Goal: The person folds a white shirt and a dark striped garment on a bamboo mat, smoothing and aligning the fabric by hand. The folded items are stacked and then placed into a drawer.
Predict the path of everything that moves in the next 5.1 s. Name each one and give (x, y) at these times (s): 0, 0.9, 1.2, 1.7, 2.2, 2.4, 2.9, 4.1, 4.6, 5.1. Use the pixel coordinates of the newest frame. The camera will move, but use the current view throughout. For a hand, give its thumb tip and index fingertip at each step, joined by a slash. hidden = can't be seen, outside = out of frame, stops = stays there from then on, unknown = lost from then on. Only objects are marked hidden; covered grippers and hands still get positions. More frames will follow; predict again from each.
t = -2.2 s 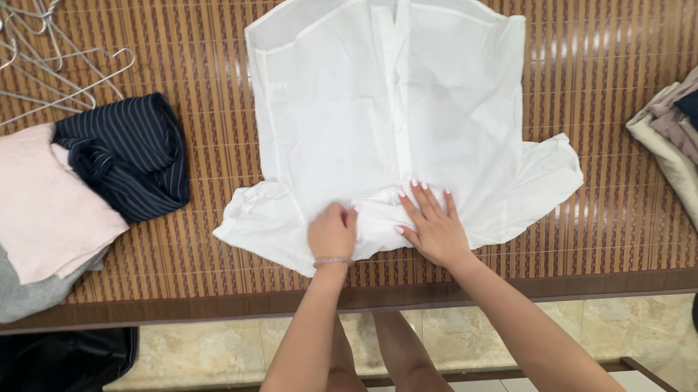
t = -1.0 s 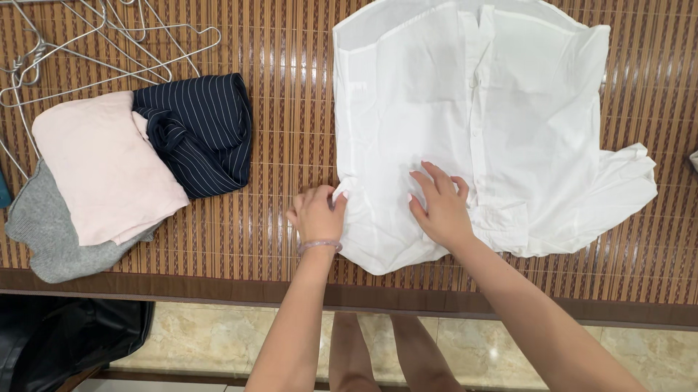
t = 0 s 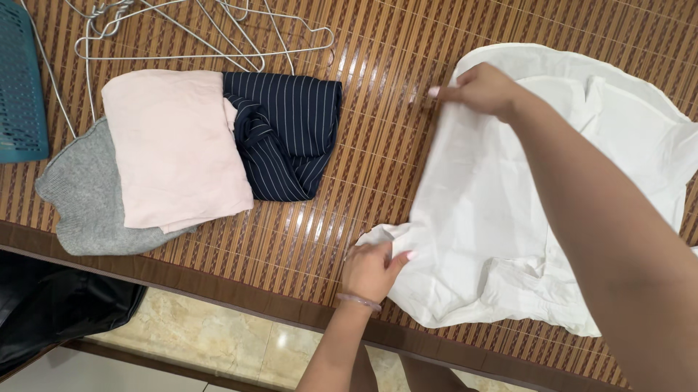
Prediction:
white button-up shirt: (534, 196) (493, 175) (498, 175) (518, 186) (503, 199) (505, 195) (530, 191) (526, 184) (520, 184) (499, 188)
left hand: (404, 253)/(389, 250) (300, 235)/(296, 241) (311, 242)/(285, 229) (305, 236)/(298, 238) (318, 278)/(271, 253) (323, 274)/(303, 256) (393, 291)/(392, 263) (641, 321)/(640, 284) (548, 273)/(538, 249) (393, 333)/(413, 292)
right hand: (432, 94)/(463, 104) (396, 138)/(408, 100) (412, 247)/(415, 205) (454, 305)/(443, 266) (335, 256)/(316, 223) (325, 219)/(321, 212) (426, 214)/(433, 197) (687, 256)/outside (577, 264)/(589, 227) (579, 323)/(558, 293)

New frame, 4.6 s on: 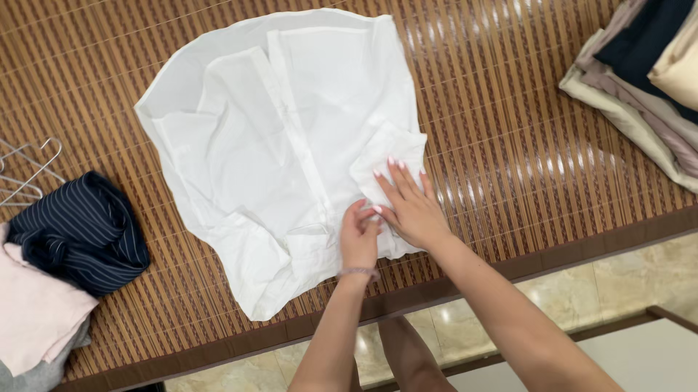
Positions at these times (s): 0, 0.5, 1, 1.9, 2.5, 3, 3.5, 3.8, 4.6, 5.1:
white button-up shirt: (294, 158) (291, 165) (260, 123) (244, 135) (301, 168) (280, 158) (291, 164) (291, 164) (311, 193) (325, 182)
left hand: (374, 221)/(366, 201) (251, 320)/(256, 279) (173, 169)/(155, 152) (176, 204)/(139, 195) (216, 258)/(226, 248) (219, 159)/(179, 125) (222, 169)/(197, 141) (184, 205)/(148, 174) (169, 204)/(190, 206) (217, 227)/(207, 217)
right hand: (377, 208)/(378, 172) (412, 255)/(385, 236) (407, 92)/(414, 60) (385, 102)/(386, 72) (439, 195)/(429, 188) (374, 113)/(387, 61) (371, 127)/(388, 86) (441, 153)/(463, 110) (430, 139)/(433, 139) (423, 144)/(450, 113)

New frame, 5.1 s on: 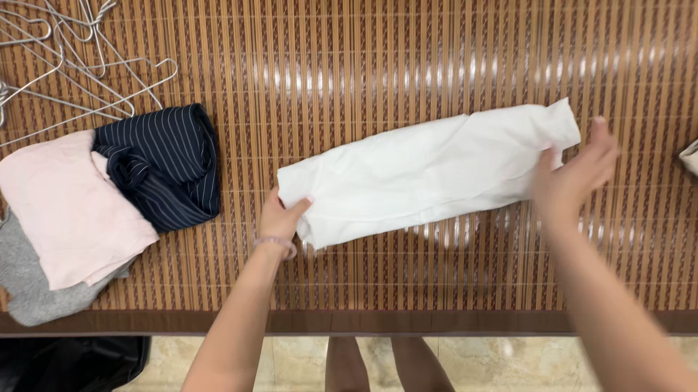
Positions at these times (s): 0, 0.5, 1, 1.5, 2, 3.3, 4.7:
white button-up shirt: (425, 174) (427, 161) (462, 141) (450, 134) (494, 120) (504, 149) outside
left hand: (309, 200)/(297, 191) (309, 199)/(295, 178) (383, 159)/(363, 130) (413, 174)/(386, 145) (516, 151)/(473, 108) (491, 136)/(446, 127) (641, 141)/(647, 136)
right hand: (539, 152)/(579, 124) (349, 202)/(368, 152) (453, 170)/(478, 141) (447, 154)/(453, 124) (511, 133)/(485, 128) (541, 107)/(528, 120) outside

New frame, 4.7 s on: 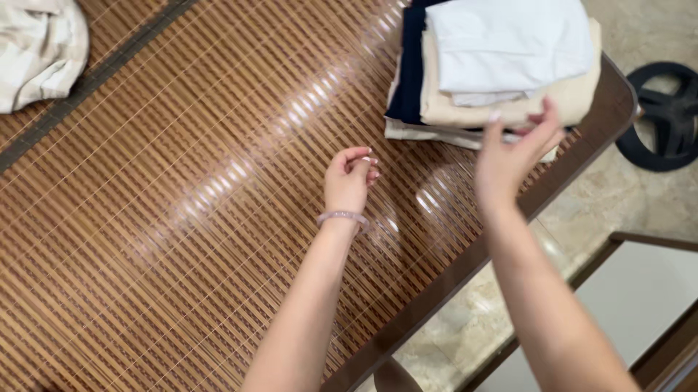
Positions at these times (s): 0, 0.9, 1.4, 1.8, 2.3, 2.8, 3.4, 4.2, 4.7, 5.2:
navy pinstriped garment: outside outside outside outside (235, 285) (244, 316) (250, 279) (266, 271) (272, 258) (255, 270)
left hand: (365, 157)/(368, 148) outside/(110, 385) outside outside (217, 320)/(173, 331) (222, 356)/(207, 340) outside/(141, 373) outside (198, 358)/(159, 337) (109, 379)/(107, 379)
right hand: (494, 117)/(546, 100) (175, 356)/(175, 340) (134, 352)/(149, 330) (163, 310)/(154, 295) (334, 223)/(350, 183) (327, 263)/(283, 237) (391, 202)/(401, 171) (458, 146)/(465, 122) (293, 315)/(270, 282) (310, 307)/(284, 276)

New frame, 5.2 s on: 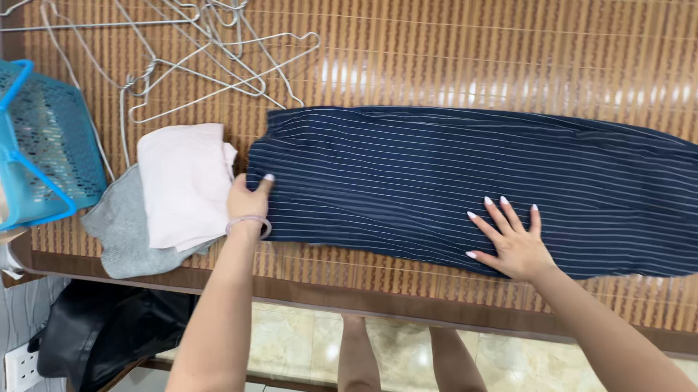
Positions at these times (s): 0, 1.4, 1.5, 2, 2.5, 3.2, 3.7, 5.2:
navy pinstriped garment: (469, 191) (447, 188) (448, 191) (448, 191) (448, 191) (448, 191) (447, 194) (438, 198)
left hand: (278, 182)/(265, 182) (245, 129)/(222, 125) (243, 125)/(228, 98) (381, 194)/(367, 162) (275, 183)/(247, 169) (405, 124)/(393, 92) (569, 181)/(556, 152) (571, 180)/(543, 172)
right hand: (470, 256)/(469, 214) (551, 130)/(573, 112) (563, 135)/(581, 117) (555, 192)/(570, 163) (648, 193)/(675, 168) (651, 150)/(697, 125) outside (650, 183)/(668, 182)

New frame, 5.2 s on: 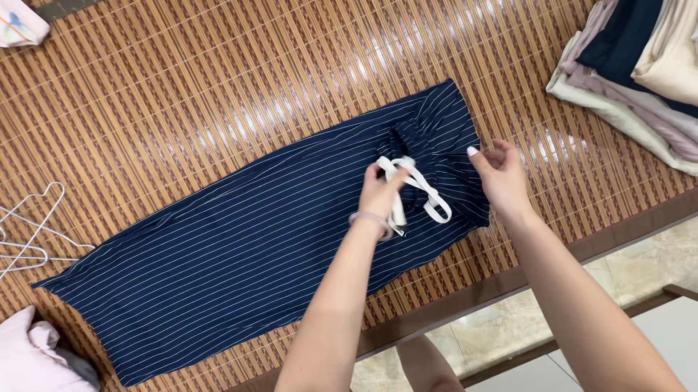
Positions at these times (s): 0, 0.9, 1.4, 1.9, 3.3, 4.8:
navy pinstriped garment: (286, 234) (247, 247) (233, 245) (215, 247) (162, 245) (210, 216)
left hand: (405, 171)/(387, 165) (318, 170)/(336, 186) (316, 186)/(288, 178) (318, 216)/(318, 207) (136, 233)/(174, 223) (226, 231)/(225, 194)
right hand: (473, 153)/(495, 141) (333, 246)/(336, 216) (337, 251)/(336, 216) (350, 225)/(359, 189) (193, 263)/(197, 229) (226, 247)/(233, 208)

